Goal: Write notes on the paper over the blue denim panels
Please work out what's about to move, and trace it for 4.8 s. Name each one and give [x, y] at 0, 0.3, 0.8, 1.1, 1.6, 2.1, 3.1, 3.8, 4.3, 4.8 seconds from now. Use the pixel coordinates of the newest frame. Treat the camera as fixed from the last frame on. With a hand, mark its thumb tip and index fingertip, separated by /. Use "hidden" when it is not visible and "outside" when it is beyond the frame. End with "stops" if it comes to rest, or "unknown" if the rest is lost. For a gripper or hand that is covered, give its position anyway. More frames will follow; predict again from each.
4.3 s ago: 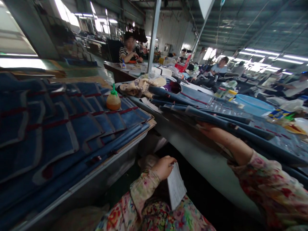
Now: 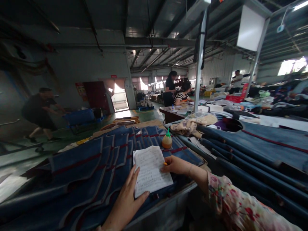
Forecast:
white paper notepad: [151, 170] [150, 177] [156, 195] [152, 195] [148, 166] [147, 159] stops
small orange pen: [166, 163] hidden hidden hidden [162, 161] [161, 161] [154, 166] [154, 169] stops
left hand: [142, 190]/[138, 169] [138, 196]/[131, 169] [134, 201]/[149, 186] unknown
right hand: [161, 171]/[159, 170] [169, 186]/[164, 185] [178, 189]/[163, 185] [169, 175]/[161, 172] [162, 168]/[159, 156] [159, 167]/[160, 157] [148, 168]/[149, 172] [148, 171]/[149, 175] stops

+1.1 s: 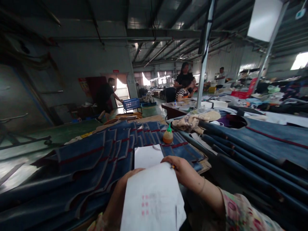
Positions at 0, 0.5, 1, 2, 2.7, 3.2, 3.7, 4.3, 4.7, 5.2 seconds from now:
white paper notepad: [152, 186] [149, 160] [147, 153] stops
small orange pen: hidden [162, 155] [161, 155] [154, 160] [155, 163] [154, 163] [154, 163] stops
right hand: [169, 169]/[161, 165] [162, 162]/[159, 150] [160, 161]/[161, 152] [148, 161]/[149, 165] [148, 164]/[149, 168] [148, 165]/[149, 168] [149, 165]/[149, 168] stops

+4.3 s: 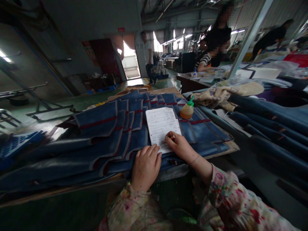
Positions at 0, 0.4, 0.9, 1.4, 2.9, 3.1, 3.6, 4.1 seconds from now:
small orange pen: [172, 137] [175, 135] [174, 137] [177, 136] [179, 135] [178, 135] [176, 136] [176, 136]
right hand: [166, 138]/[167, 141] [168, 137]/[169, 140] [168, 138]/[168, 141] [170, 137]/[170, 140] [172, 136]/[172, 140] [172, 136]/[172, 140] stops

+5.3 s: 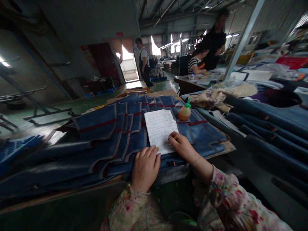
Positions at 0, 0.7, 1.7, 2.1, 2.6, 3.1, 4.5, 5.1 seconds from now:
small orange pen: [176, 137] [175, 137] [175, 137] [175, 137] [174, 137] [174, 137] [184, 146] [183, 139]
right hand: [170, 138]/[170, 141] [170, 139]/[170, 142] [171, 138]/[171, 142] [170, 139]/[170, 142] [169, 139]/[169, 142] [169, 139]/[169, 142] [181, 148]/[178, 143] [174, 137]/[171, 136]

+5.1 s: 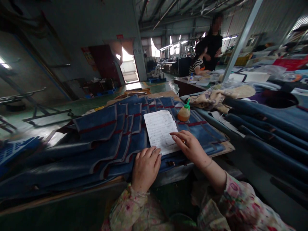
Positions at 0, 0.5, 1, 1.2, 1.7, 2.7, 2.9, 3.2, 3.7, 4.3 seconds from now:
white paper notepad: [161, 132] [161, 132] [161, 132] [161, 132] [161, 132] [161, 132] [161, 132] [162, 132] [162, 131] [170, 136]
small orange pen: [182, 140] [181, 139] [179, 139] [178, 139] [178, 139] [177, 140] [179, 140] [185, 138] [171, 139] [184, 141]
right hand: [174, 138]/[170, 136] [173, 137]/[174, 141] [172, 139]/[173, 143] [172, 139]/[172, 143] [171, 139]/[172, 143] [171, 140]/[171, 143] [172, 138]/[172, 141] [179, 137]/[174, 134] [178, 151]/[168, 146] [188, 156]/[176, 147]

